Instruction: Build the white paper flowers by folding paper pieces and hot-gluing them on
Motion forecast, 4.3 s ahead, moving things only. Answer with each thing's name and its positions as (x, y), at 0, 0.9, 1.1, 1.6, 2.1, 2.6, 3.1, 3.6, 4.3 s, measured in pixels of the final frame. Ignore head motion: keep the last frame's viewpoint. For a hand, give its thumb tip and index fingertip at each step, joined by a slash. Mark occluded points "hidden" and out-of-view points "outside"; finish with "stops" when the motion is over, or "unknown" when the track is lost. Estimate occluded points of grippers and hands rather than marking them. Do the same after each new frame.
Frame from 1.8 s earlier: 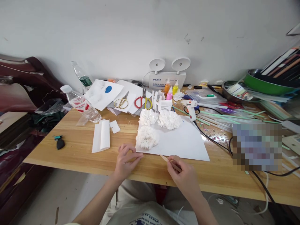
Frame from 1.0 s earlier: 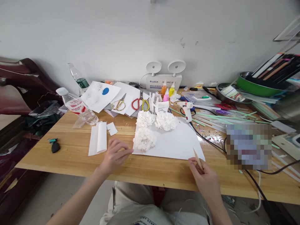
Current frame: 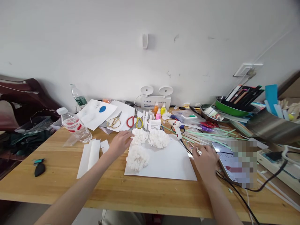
small white paper piece: hidden (158, 124) (162, 136) (153, 140) (151, 148) stops
left hand: (132, 138)/(134, 137) (158, 127)/(158, 130) (162, 139)/(164, 134) (154, 140)/(154, 142) (152, 148)/(153, 150) (151, 148)/(152, 151) (151, 148)/(152, 151) (150, 149)/(153, 150) (152, 150)/(154, 152)
right hand: (195, 147)/(195, 146) (177, 150)/(173, 148) (166, 139)/(161, 139) (157, 139)/(157, 142) (156, 146)/(156, 147) (156, 148)/(155, 149) (155, 151)/(155, 151) (153, 151)/(154, 148) (153, 150)/(153, 149)

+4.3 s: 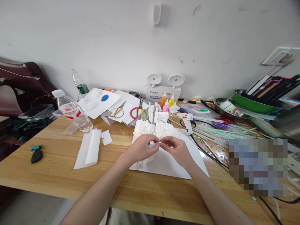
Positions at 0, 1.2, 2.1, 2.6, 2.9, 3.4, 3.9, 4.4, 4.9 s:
left hand: (159, 144)/(161, 146) (157, 140)/(159, 144) (159, 141)/(162, 141) (159, 141)/(164, 143) (157, 142)/(166, 137) (159, 142)/(162, 141) (157, 140)/(158, 142) (159, 140)/(162, 142) (158, 142)/(163, 144)

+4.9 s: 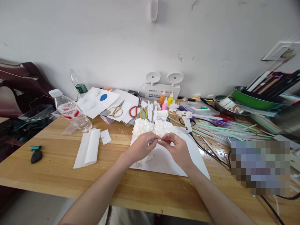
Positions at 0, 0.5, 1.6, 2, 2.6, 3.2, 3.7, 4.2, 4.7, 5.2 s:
left hand: (157, 140)/(162, 142) (156, 143)/(163, 136) (157, 139)/(159, 142) (158, 139)/(160, 141) (156, 139)/(162, 140) (156, 137)/(158, 139) (159, 139)/(161, 141) (158, 140)/(163, 140) (157, 138)/(160, 138) (158, 138)/(161, 140)

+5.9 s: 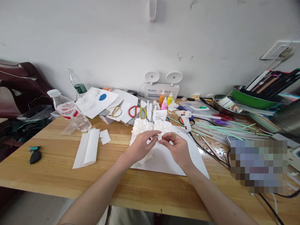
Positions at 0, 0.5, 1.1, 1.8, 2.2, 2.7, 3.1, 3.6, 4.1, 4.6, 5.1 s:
left hand: (157, 138)/(162, 133) (158, 139)/(165, 136) (156, 137)/(158, 137) (158, 138)/(162, 138) (158, 139)/(162, 139) (158, 140)/(163, 138) (157, 142)/(161, 132) (162, 141)/(161, 140) (161, 141)/(162, 139) (161, 140)/(161, 140) (163, 143)/(162, 140)

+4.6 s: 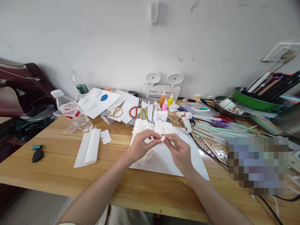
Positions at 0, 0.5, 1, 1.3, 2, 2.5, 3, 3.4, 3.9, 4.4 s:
small white paper piece: (163, 138) (163, 138) (162, 137) (156, 134) (151, 127) (150, 127) (152, 130) (153, 130) stops
white hot glue gun: (187, 119) (187, 119) (187, 119) (186, 119) (191, 121) (182, 134) (181, 139) (183, 139) stops
left hand: (161, 141)/(162, 140) (163, 143)/(163, 140) (160, 139)/(159, 139) (156, 136)/(155, 137) (151, 129)/(150, 130) (150, 128)/(148, 132) (152, 130)/(147, 135) (153, 131)/(149, 136) (153, 133)/(151, 135) (153, 133)/(152, 134)
right hand: (165, 140)/(161, 137) (164, 140)/(165, 140) (167, 137)/(166, 138) (187, 124)/(194, 121) (184, 127)/(182, 127) (176, 142)/(173, 143) (172, 146)/(173, 146) (174, 148)/(174, 147) (174, 148)/(177, 149) (174, 149)/(176, 149)

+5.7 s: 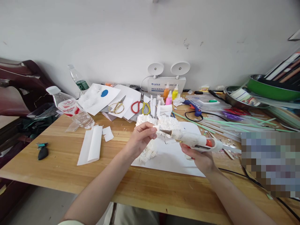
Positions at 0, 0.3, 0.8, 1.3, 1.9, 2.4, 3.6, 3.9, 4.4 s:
small white paper piece: (157, 128) (157, 128) (151, 124) (145, 120) (147, 119) (145, 119) (147, 132) (143, 149) (146, 151)
white hot glue gun: (192, 138) (192, 138) (198, 122) (193, 110) (184, 117) (182, 115) (196, 112) stops
left hand: (156, 129)/(154, 130) (156, 129)/(154, 131) (150, 127)/(149, 128) (144, 122)/(143, 123) (145, 121)/(144, 122) (145, 121)/(144, 122) (148, 134)/(148, 135) (144, 149)/(144, 152) (144, 150)/(143, 152)
right hand: (180, 147)/(183, 151) (180, 146)/(184, 149) (190, 126)/(188, 125) (188, 113)/(194, 116) (188, 124)/(200, 117) (189, 121)/(188, 116) (210, 119)/(209, 115) (210, 119)/(206, 116) (211, 119)/(207, 116)

